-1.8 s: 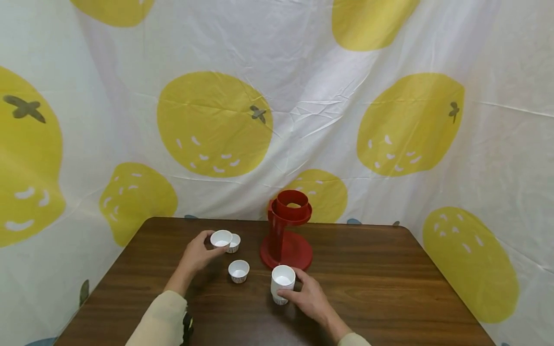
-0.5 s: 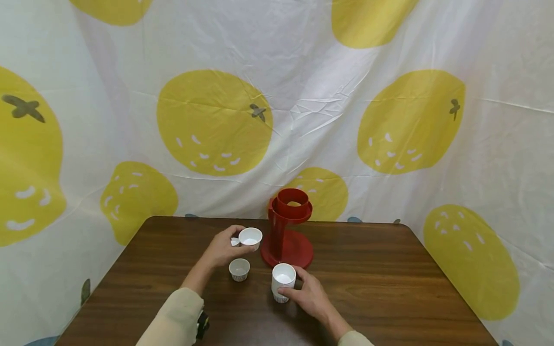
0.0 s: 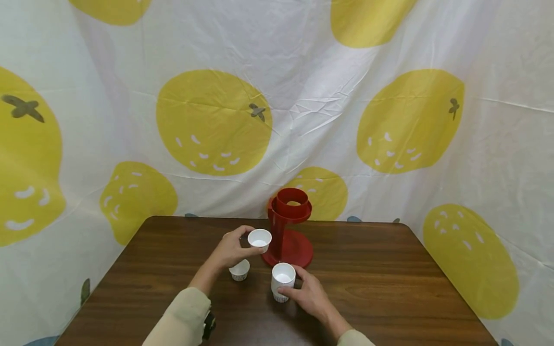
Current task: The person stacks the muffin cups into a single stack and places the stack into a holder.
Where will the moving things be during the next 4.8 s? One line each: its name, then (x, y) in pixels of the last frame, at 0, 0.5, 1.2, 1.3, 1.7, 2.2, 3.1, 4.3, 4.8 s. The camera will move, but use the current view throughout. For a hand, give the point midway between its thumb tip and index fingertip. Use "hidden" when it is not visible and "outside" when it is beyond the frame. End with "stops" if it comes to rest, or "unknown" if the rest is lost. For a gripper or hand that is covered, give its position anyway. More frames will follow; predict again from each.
white paper muffin cup: (260, 240) (270, 246) (279, 255) (281, 256) (281, 260) (283, 264) (284, 273) stops
left hand: (264, 237) (274, 242) (283, 252) (283, 253) (284, 256) (285, 260) (285, 266) (274, 259) (264, 253)

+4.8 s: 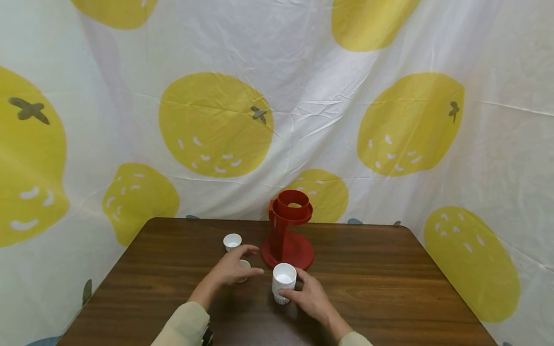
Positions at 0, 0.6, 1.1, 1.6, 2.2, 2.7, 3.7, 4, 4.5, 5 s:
white paper muffin cup: (242, 271) (242, 271) (242, 271) (242, 271) (242, 271) (240, 272) (240, 271) (241, 269) (244, 263) (247, 260)
left hand: (265, 255) (254, 250) (245, 253) (244, 257) (244, 264) (244, 265) (245, 264) (246, 263) (248, 259) (252, 256)

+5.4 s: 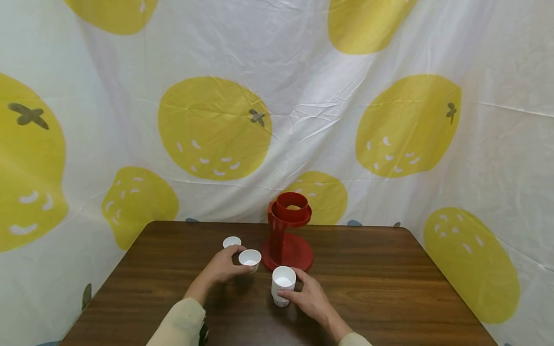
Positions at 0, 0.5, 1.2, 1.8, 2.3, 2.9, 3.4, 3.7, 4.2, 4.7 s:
white paper muffin cup: (250, 259) (257, 257) (263, 255) (269, 254) (277, 257) (282, 261) (283, 266) (283, 269) (284, 271) (284, 273)
left hand: (255, 255) (262, 252) (267, 250) (273, 250) (280, 253) (284, 257) (286, 262) (286, 263) (286, 266) (286, 268)

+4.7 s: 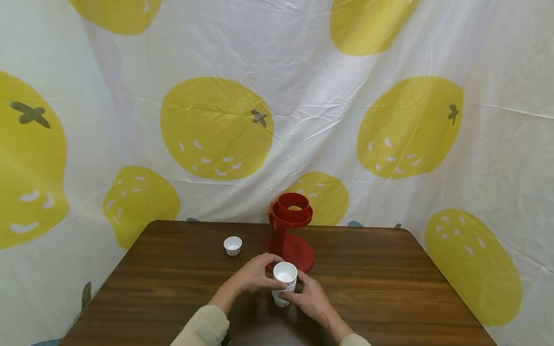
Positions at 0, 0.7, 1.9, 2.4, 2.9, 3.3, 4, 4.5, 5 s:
left hand: (287, 269) (286, 272) (276, 260) (267, 256) (255, 248) (242, 242) (234, 242) (237, 240) (239, 242)

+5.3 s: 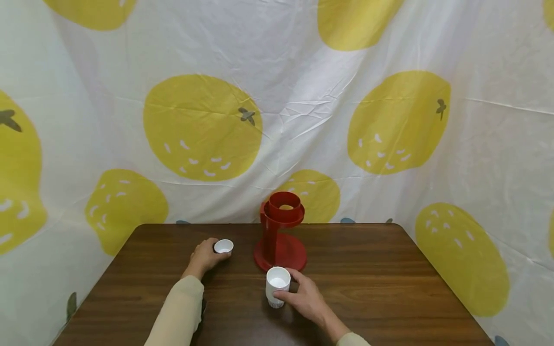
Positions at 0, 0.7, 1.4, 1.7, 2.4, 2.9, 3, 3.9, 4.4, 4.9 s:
white paper muffin cup: (223, 248) (227, 243) (239, 241) (251, 242) (272, 256) (276, 264) (276, 267) (277, 275) stops
left hand: (230, 244) (234, 240) (245, 238) (256, 239) (276, 252) (279, 260) (280, 262) (280, 269) (276, 275) unknown

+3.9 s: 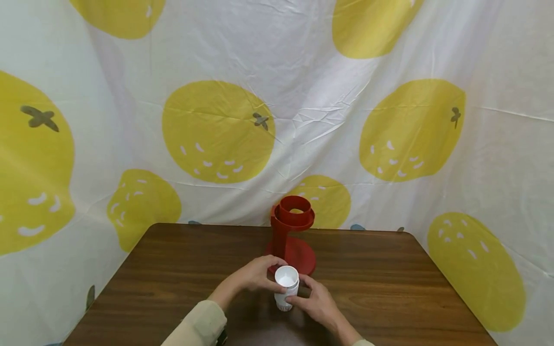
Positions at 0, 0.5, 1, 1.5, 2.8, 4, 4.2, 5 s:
white paper muffin cup: (287, 278) (287, 280) (287, 280) (287, 274) (296, 215) (298, 169) (298, 169) (298, 179)
stack of white muffin cups: (286, 292) (286, 290) (286, 290) (286, 285) (294, 229) (297, 183) (297, 182) (297, 191)
right hand: (291, 279) (291, 281) (291, 281) (291, 276) (299, 225) (301, 180) (301, 179) (300, 189)

